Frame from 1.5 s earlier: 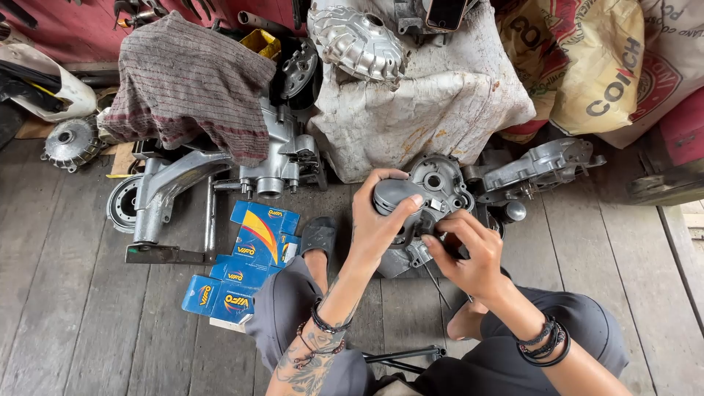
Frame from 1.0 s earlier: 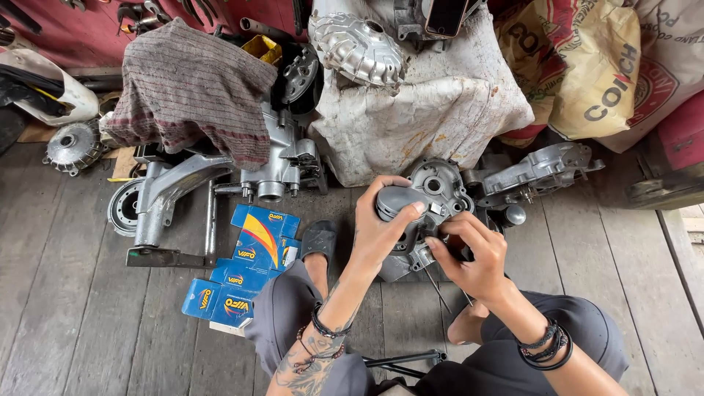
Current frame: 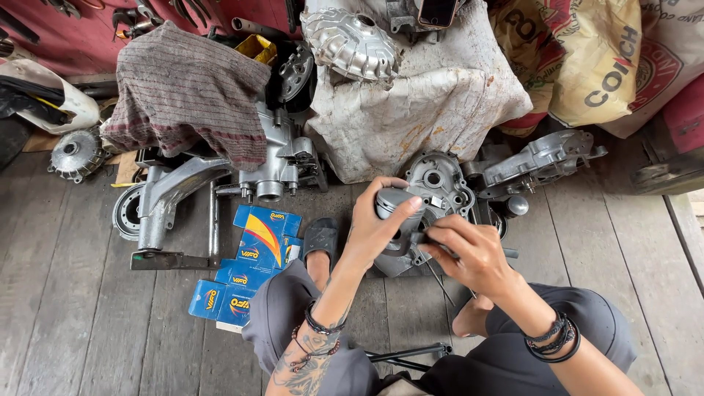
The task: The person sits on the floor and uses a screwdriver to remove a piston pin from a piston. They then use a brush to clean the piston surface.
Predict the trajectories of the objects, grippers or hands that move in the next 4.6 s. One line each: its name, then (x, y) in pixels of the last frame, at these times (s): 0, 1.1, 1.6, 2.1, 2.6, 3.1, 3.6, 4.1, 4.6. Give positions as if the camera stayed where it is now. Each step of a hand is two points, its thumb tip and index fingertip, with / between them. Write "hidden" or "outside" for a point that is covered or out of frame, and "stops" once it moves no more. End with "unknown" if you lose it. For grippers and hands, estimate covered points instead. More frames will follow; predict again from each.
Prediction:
long dark flat hand tool: (462, 245) (453, 256) (459, 253) (460, 249) (454, 262) (462, 252) (456, 253) (460, 242) (474, 221)
left hand: (420, 199)/(408, 184) (413, 198)/(407, 187) (414, 199)/(416, 191) (413, 203)/(422, 198) (405, 199)/(417, 191) (416, 204)/(425, 196) (391, 193)/(403, 183) (401, 197)/(405, 181) (375, 187)/(404, 175)
right hand: (426, 242)/(426, 239) (414, 254)/(415, 250) (425, 250)/(425, 242) (429, 247)/(430, 239) (414, 260)/(416, 256) (430, 246)/(433, 238) (424, 245)/(420, 240) (421, 256)/(413, 250) (445, 238)/(437, 231)

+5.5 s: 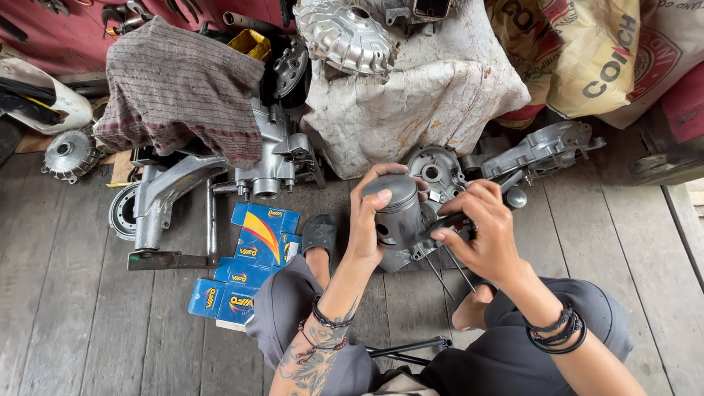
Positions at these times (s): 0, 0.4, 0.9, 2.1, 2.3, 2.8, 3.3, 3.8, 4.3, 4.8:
grey metal piston: (396, 211) (395, 207) (397, 205) (404, 210) (405, 210) (404, 209) (405, 210) (409, 218) (412, 218) (413, 222)
long dark flat hand tool: (473, 207) (470, 208) (472, 208) (481, 203) (478, 206) (480, 207) (483, 205) (484, 203) (492, 201) (493, 206)
left hand: (388, 193)/(407, 172) (399, 192)/(406, 171) (405, 197)/(406, 173) (419, 202)/(421, 179) (420, 203)/(420, 179) (419, 202)/(418, 178) (419, 202)/(421, 181) (401, 199)/(429, 178) (413, 203)/(427, 170) (397, 202)/(433, 176)
right hand: (431, 237)/(441, 215) (423, 239)/(449, 220) (421, 242)/(455, 224) (443, 225)/(482, 214) (429, 238)/(467, 226) (428, 239)/(467, 230) (431, 234)/(469, 228) (454, 238)/(464, 203) (461, 222)/(468, 192) (467, 214)/(468, 200)

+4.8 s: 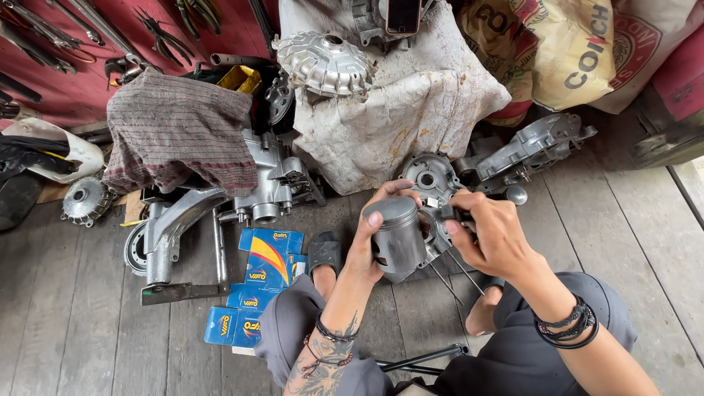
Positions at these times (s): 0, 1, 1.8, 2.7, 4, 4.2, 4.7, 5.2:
grey metal piston: (397, 233) (400, 234) (402, 235) (398, 223) (397, 219) stops
left hand: (377, 215)/(413, 186) (362, 211)/(413, 185) (378, 220)/(415, 190) (400, 210)/(398, 187) (406, 214)/(393, 185) stops
right hand: (449, 220)/(449, 206) (448, 222)/(444, 204) (448, 226)/(436, 214) (440, 226)/(431, 215) (434, 232)/(423, 223) (437, 223)/(426, 214) (439, 222)/(430, 213) (435, 229)/(426, 220)

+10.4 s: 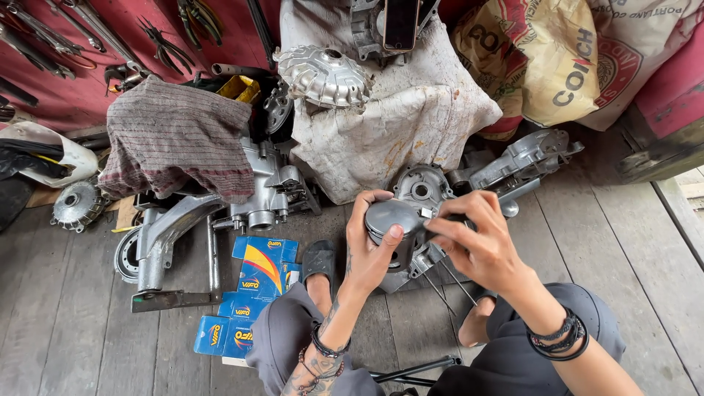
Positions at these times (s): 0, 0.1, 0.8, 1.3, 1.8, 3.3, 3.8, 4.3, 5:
grey metal piston: (392, 229) (394, 227) (391, 234) (395, 241) (394, 250) stops
long dark flat hand tool: (480, 210) (477, 213) (477, 207) (476, 219) (477, 219) (472, 219) (472, 215) (467, 225) (464, 226)
left hand: (399, 224)/(389, 200) (403, 222)/(394, 199) (375, 214)/(391, 198) (373, 223)/(399, 201) (368, 234)/(407, 202) (376, 237)/(418, 204) (371, 229)/(414, 200) (372, 227)/(417, 204) (376, 224)/(422, 210)
right hand: (435, 237)/(425, 226) (431, 244)/(422, 232) (434, 231)/(425, 220) (431, 255)/(420, 244) (433, 256)/(423, 243) (435, 259)/(425, 246) (435, 242)/(428, 230) (427, 255)/(421, 240) (433, 243)/(430, 229)

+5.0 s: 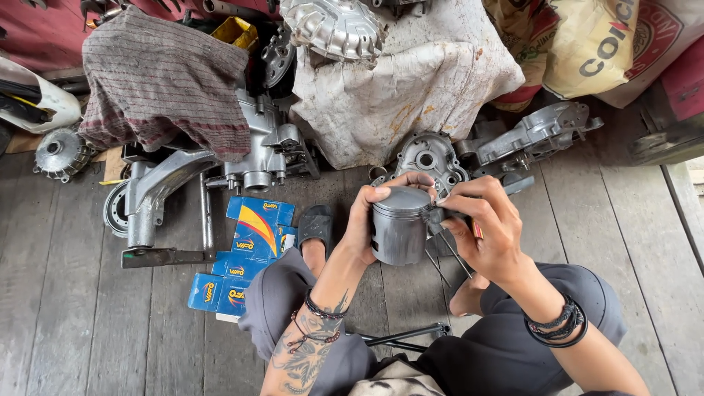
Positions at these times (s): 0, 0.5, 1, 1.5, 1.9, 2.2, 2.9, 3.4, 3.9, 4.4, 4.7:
grey metal piston: (399, 224) (397, 229) (397, 238) (397, 237) (395, 236) (397, 237) (400, 228) (403, 214) (405, 209) (403, 200) (404, 200)
long dark flat hand tool: (480, 202) (470, 237) (476, 233) (481, 231) (475, 236) (480, 232) (464, 242) (472, 231) (473, 226) (479, 220) (473, 224)
left hand: (384, 194)/(433, 181) (392, 186)/(438, 194) (395, 194)/(440, 204) (398, 197)/(436, 202) (399, 201)/(426, 203) (402, 200)/(429, 200) (403, 198)/(419, 191) (409, 188)/(405, 173) (399, 190)/(403, 156) (407, 199)/(389, 148) (411, 201)/(390, 151)
right hand: (444, 218)/(442, 203) (431, 242)/(433, 226) (445, 235)/(451, 216) (445, 231)/(449, 215) (435, 238)/(438, 222) (440, 230)/(441, 218) (420, 245)/(419, 233) (426, 230)/(430, 218) (429, 225)/(432, 211) (435, 214)/(443, 202) (434, 218)/(438, 207)

